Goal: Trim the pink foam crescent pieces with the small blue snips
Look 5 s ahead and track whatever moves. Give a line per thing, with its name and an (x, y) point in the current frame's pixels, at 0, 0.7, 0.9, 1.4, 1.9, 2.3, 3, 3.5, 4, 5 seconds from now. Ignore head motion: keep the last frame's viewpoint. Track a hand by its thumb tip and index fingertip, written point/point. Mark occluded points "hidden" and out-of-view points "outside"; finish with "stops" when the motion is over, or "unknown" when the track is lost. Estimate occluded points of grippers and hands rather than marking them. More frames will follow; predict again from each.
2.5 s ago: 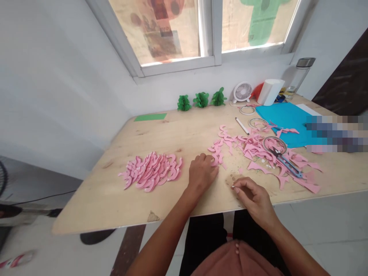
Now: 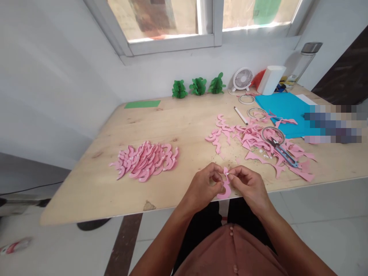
pink wavy crescent cutout: (225, 186) (223, 189) (223, 189) (223, 189) (223, 192) (223, 193) (223, 193) (224, 195) (223, 196) (224, 191)
left hand: (222, 185)/(224, 176) (226, 176)/(226, 177) (225, 175)/(226, 177) (224, 177)/(227, 180) (225, 178)/(227, 181) (225, 179)/(227, 181) (226, 179)/(227, 181) (225, 179)/(227, 182) (225, 181)/(227, 184) (225, 182)/(227, 183)

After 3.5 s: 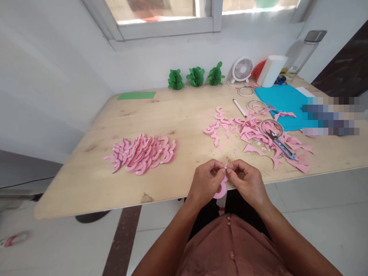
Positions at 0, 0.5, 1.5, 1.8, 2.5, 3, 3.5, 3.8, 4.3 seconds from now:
pink wavy crescent cutout: (223, 186) (222, 187) (223, 182) (224, 177) (217, 169) stops
left hand: (224, 171)/(225, 174) (224, 173)/(226, 176) (223, 174)/(225, 175) (220, 177)/(221, 176) (214, 169)/(214, 164) stops
right hand: (228, 170)/(227, 172) (229, 171)/(226, 173) (230, 168)/(230, 172) (230, 163)/(230, 168) (249, 151)/(245, 151) (283, 136)/(279, 135) (278, 136)/(277, 136) stops

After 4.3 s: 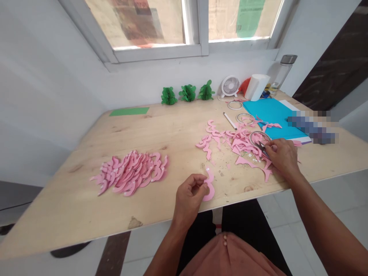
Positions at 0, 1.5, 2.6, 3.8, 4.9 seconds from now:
left hand: (208, 185)/(207, 181) (210, 186)/(209, 181) (212, 189)/(207, 177) stops
right hand: (268, 145)/(268, 147) (214, 188)/(215, 190) (216, 190)/(216, 193) (215, 192)/(215, 196) (218, 190)/(216, 190)

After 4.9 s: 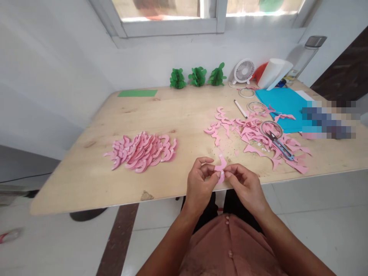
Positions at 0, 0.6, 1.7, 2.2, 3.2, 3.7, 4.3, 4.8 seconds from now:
pink wavy crescent cutout: (221, 169) (226, 168) (221, 160) (222, 159) (220, 159) (222, 157) (221, 163) (227, 162)
left hand: (221, 173)/(213, 163) (222, 175)/(219, 169) (219, 173)/(218, 171) (219, 173)/(218, 171) (219, 172)/(218, 171) (219, 170)/(217, 165) stops
right hand: (226, 173)/(224, 174) (228, 170)/(230, 176) (278, 136)/(276, 136) (276, 134)/(275, 136) (283, 131)/(281, 133) (243, 167)/(241, 169) (229, 171)/(226, 173) (231, 174)/(227, 174)

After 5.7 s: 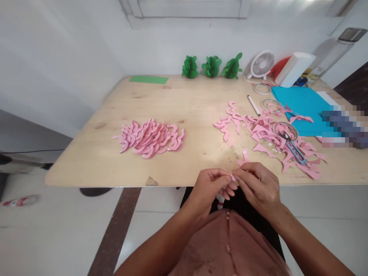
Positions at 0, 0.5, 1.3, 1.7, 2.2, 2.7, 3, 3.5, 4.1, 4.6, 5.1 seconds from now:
pink wavy crescent cutout: (239, 168) (239, 171) (237, 179) (237, 185) (237, 188) (238, 190) (237, 190) (240, 187) (238, 184) (239, 188) (239, 188)
left hand: (235, 179)/(236, 184) (235, 179)/(237, 185) (236, 182)/(235, 189) (236, 185)/(235, 192) (235, 188)/(235, 193) (236, 189)/(234, 193) (235, 188)/(234, 193) (235, 186)/(234, 192) (236, 186)/(236, 191) (237, 189)/(236, 195) (237, 189)/(236, 194)
right hand: (240, 175)/(233, 176) (242, 177)/(236, 179) (242, 182)/(235, 184) (243, 187)/(235, 188) (243, 191)/(241, 193) (243, 192)/(246, 196) (243, 191)/(243, 194) (244, 181)/(240, 184) (242, 182)/(239, 183) (244, 183)/(240, 185) (245, 185)/(239, 186)

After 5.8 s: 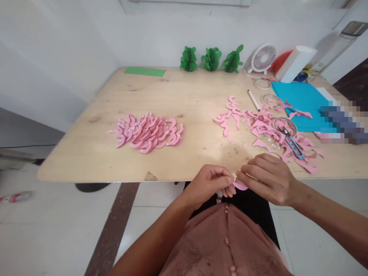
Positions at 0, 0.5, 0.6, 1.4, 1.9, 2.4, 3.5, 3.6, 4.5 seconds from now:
pink wavy crescent cutout: (239, 183) (238, 184) (239, 184) (242, 159) (242, 157) (243, 156) (236, 156) (236, 156) (231, 163)
left hand: (236, 181)/(237, 190) (232, 183)/(233, 189) (233, 183)/(233, 189) (231, 172)/(235, 178) (235, 170)/(235, 178) (232, 168)/(236, 169) (233, 164)/(232, 164) (232, 164)/(231, 162) (235, 158)/(231, 157)
right hand: (244, 179)/(239, 180) (242, 178)/(241, 179) (242, 177)/(241, 178) (253, 173)/(248, 178) (243, 169)/(238, 175) (243, 165)/(240, 166) (242, 165)/(238, 171) (242, 165)/(238, 171) (247, 166)/(243, 173)

